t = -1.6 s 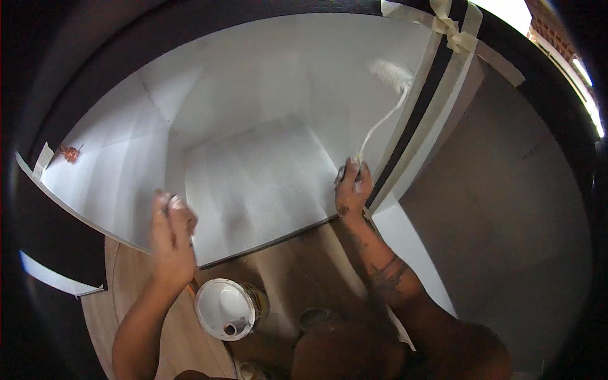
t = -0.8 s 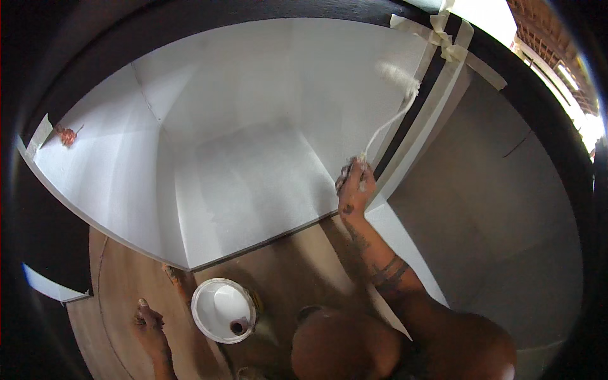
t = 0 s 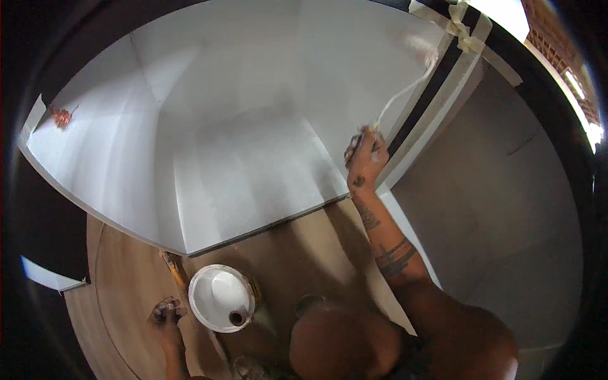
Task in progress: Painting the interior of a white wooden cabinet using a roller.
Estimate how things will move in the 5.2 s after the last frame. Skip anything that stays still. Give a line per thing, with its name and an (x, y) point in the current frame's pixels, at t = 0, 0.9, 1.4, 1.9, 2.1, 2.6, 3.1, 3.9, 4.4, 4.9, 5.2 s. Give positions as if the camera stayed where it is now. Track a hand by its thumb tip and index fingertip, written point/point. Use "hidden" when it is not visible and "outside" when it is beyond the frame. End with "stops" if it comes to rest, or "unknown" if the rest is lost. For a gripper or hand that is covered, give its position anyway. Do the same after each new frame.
small white paint roller: (401, 93) (389, 147) (328, 18) (381, 114) (379, 123) (298, 55) (383, 145) (230, 280) stops
left hand: (169, 305)/(172, 303) (184, 294)/(189, 284) (187, 291)/(200, 285) (191, 295)/(202, 288) (189, 298)/(199, 291) (186, 298)/(198, 290) (192, 297)/(200, 289) (182, 299)/(201, 289) (186, 300)/(201, 292) (180, 297)/(197, 284) (182, 297)/(199, 287)
right hand: (369, 131)/(358, 136) (402, 202)/(405, 178) (329, 48)/(330, 44) (410, 152)/(402, 126) (405, 170)/(398, 141) (309, 69)/(312, 67) (405, 190)/(400, 162) (254, 274)/(248, 267) (254, 280)/(247, 276) (250, 278)/(254, 273) (251, 280)/(252, 274)

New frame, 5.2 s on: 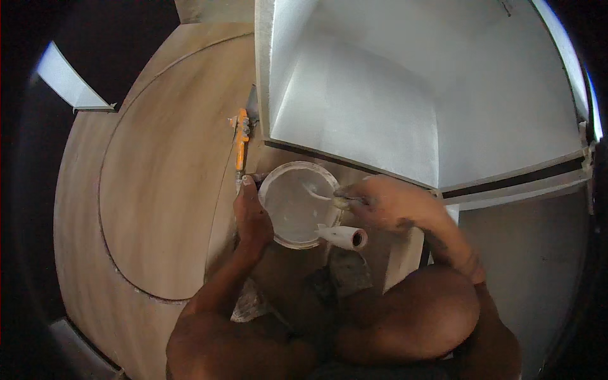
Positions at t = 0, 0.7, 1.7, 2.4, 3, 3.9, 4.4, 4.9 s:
small white paint roller: (321, 197) (318, 198) (342, 201) (348, 214) (374, 189) (445, 185) (430, 110) (449, 189)
left hand: (240, 180)/(264, 180) (235, 183)/(259, 180) (232, 179)/(263, 180) (238, 186)/(246, 177) (230, 178)/(261, 177) (249, 179)/(268, 180) stops
right hand: (353, 207)/(347, 202) (356, 216)/(347, 208) (392, 220)/(381, 215) (422, 231)/(408, 228) (429, 244)/(424, 222) (439, 222)/(446, 220) (434, 115)/(432, 118) (441, 221)/(435, 223)

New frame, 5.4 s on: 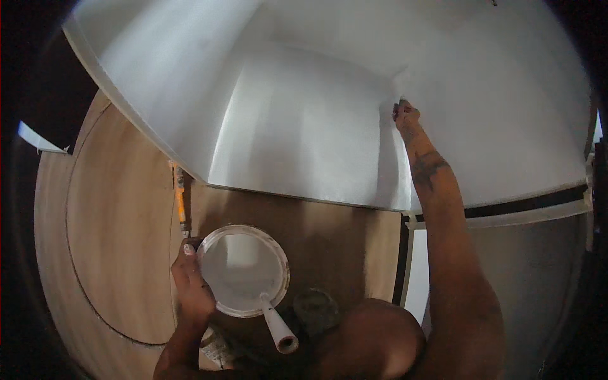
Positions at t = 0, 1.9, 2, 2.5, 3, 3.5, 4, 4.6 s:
small white paint roller: (400, 91) (465, 189) (443, 195) (461, 194) (442, 204) (506, 192) (450, 186) (442, 129)
left hand: (188, 245)/(208, 243) (210, 243)/(217, 242) (213, 243)/(216, 236) (201, 248)/(215, 241) (206, 238)/(220, 235) (215, 244)/(218, 232) (201, 244)/(212, 247) (202, 243)/(209, 240)
right hand: (404, 100)/(404, 104) (493, 187)/(493, 181) (465, 194)/(464, 188) (483, 193)/(482, 187) (463, 207)/(463, 201) (543, 212)/(546, 197) (445, 214)/(441, 215) (447, 156)/(443, 161)

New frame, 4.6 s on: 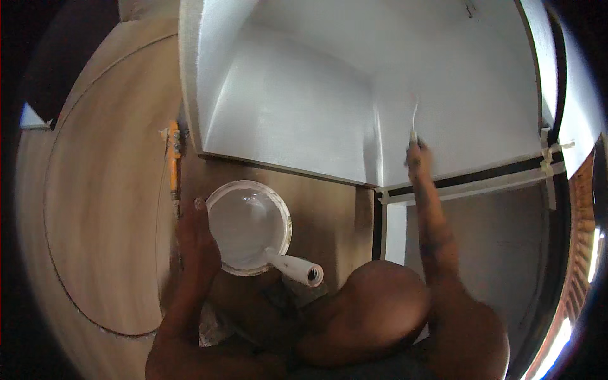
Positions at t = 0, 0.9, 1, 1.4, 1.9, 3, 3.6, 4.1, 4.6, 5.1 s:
small white paint roller: (414, 119) (427, 78) (436, 99) (449, 158) (423, 68) (421, 191) (449, 142) (301, 223) (276, 215) (290, 207)
left hand: (205, 204)/(209, 205) (208, 197)/(217, 206) (209, 200)/(217, 209) (212, 200)/(216, 198) (214, 198)/(217, 204) (218, 201)/(220, 199) (218, 207)/(214, 199) (191, 198)/(218, 199) (200, 197)/(209, 195) (192, 198)/(209, 204)
right hand: (418, 141)/(414, 146) (428, 97)/(430, 98) (440, 121)/(442, 120) (452, 192)/(456, 184) (421, 94)/(419, 91) (420, 227)/(422, 221) (449, 183)/(454, 174) (384, 246)/(373, 225) (308, 222)/(303, 216) (337, 224)/(326, 213)

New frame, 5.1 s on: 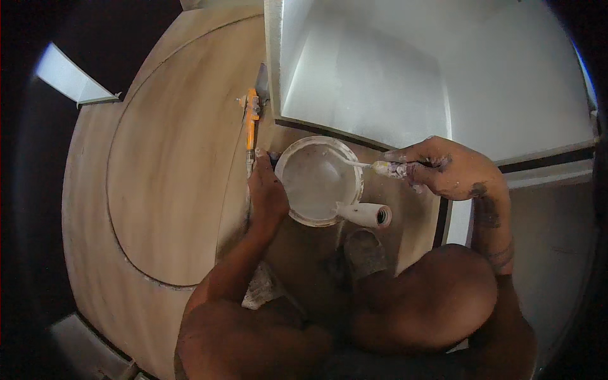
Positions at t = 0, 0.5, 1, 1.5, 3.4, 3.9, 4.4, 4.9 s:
small white paint roller: (355, 163) (351, 173) (363, 175) (370, 177) (405, 86) (419, 101) (424, 95) (413, 125)
left hand: (261, 156)/(276, 166) (254, 154)/(279, 159) (252, 153)/(285, 156) (234, 154)/(280, 157) (279, 160)/(279, 155) (284, 161)/(281, 145) (289, 161)/(283, 149) (286, 158)/(290, 147)
right hand: (399, 181)/(388, 173) (396, 184)/(381, 179) (413, 193)/(399, 183) (437, 204)/(424, 195) (420, 108)/(423, 104) (425, 128)/(428, 120) (425, 115)/(428, 113) (426, 153)/(429, 144)

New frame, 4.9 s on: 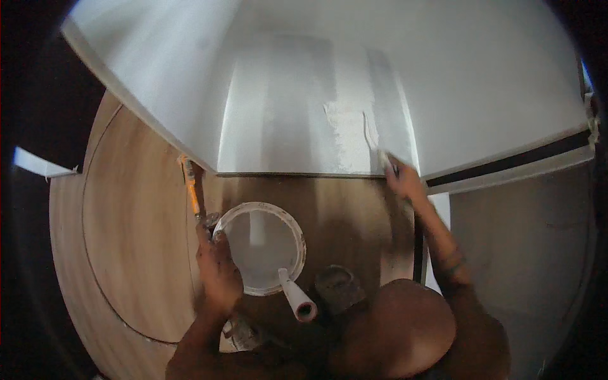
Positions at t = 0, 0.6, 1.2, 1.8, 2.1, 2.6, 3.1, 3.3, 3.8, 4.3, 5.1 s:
small white paint roller: (369, 139) (416, 149) (294, 124) (328, 130) (320, 127) (431, 141) (421, 147) (407, 142) (370, 139) (277, 108) (406, 164)
left hand: (220, 234)/(224, 217) (224, 228)/(221, 216) (231, 228)/(223, 218) (230, 228)/(227, 220) (223, 228)/(221, 219) (226, 225)/(224, 217) (225, 225)/(224, 217) (223, 228)/(222, 220) (224, 227)/(223, 219) (224, 225)/(224, 218) (213, 236)/(217, 225)
right hand: (388, 168)/(390, 156) (454, 153)/(451, 144) (351, 124)/(341, 115) (378, 129)/(367, 118) (373, 123)/(361, 112) (449, 122)/(449, 117) (424, 126)/(424, 123) (417, 122)/(417, 119) (381, 111)/(383, 109) (322, 85)/(337, 83) (413, 210)/(420, 189)

